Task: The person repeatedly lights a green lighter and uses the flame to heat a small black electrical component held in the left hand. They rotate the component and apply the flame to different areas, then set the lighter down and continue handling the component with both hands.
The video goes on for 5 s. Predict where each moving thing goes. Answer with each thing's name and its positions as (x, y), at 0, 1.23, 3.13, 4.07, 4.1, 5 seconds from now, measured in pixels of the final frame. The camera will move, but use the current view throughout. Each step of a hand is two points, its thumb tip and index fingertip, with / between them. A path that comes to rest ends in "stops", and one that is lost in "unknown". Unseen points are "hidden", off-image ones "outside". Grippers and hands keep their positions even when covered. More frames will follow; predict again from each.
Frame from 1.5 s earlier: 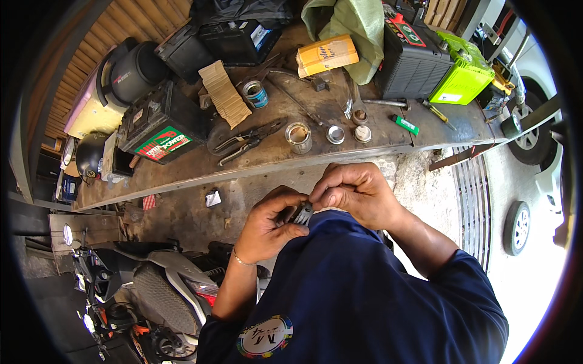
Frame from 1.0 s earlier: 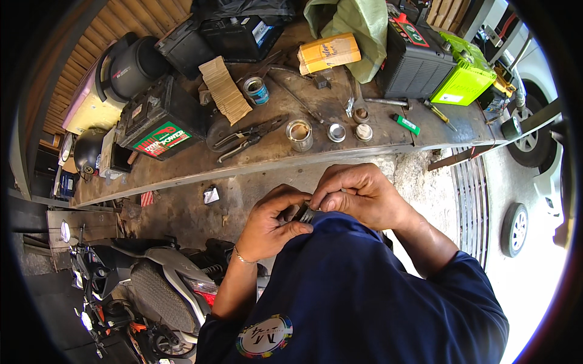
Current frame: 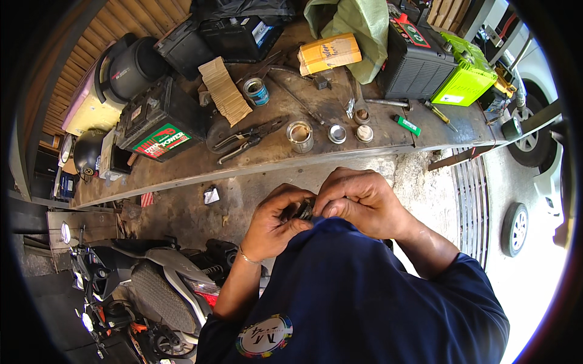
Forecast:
small black electrical component: (302, 211) (303, 212) (320, 186) (316, 175) (316, 175) (303, 190)
green lighter: (408, 126) (408, 126) (408, 126) (403, 122) (404, 126) (365, 170)
thin metal pin: hidden hidden (350, 159) (337, 156) (337, 156) (335, 174)
left hand: (315, 229)/(311, 197) (316, 231)/(311, 197) (334, 195)/(330, 171) (337, 172)/(334, 169) (336, 173)/(333, 170) (328, 189)/(326, 178)
right hand: (323, 211)/(314, 211) (325, 214)/(316, 216) (355, 171)/(350, 168) (401, 127)/(401, 119) (400, 126)/(398, 120) (371, 155)/(343, 184)

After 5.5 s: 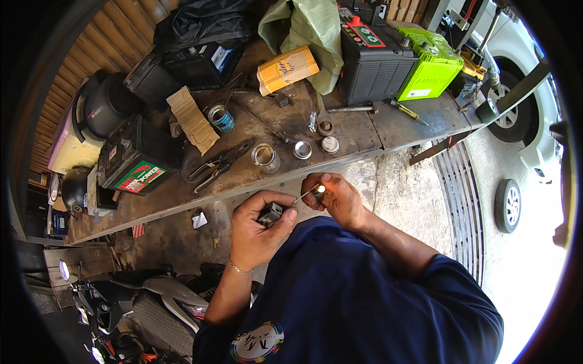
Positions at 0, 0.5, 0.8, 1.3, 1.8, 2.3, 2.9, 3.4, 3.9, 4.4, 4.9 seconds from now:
right hand: (321, 173)/(306, 199) (324, 174)/(308, 201) (323, 175)/(311, 203) (323, 175)/(311, 205) (320, 175)/(313, 208) (316, 178)/(316, 208) (318, 186)/(316, 210) (321, 176)/(317, 211) (318, 178)/(317, 209) (317, 184)/(316, 210) (322, 175)/(318, 214)

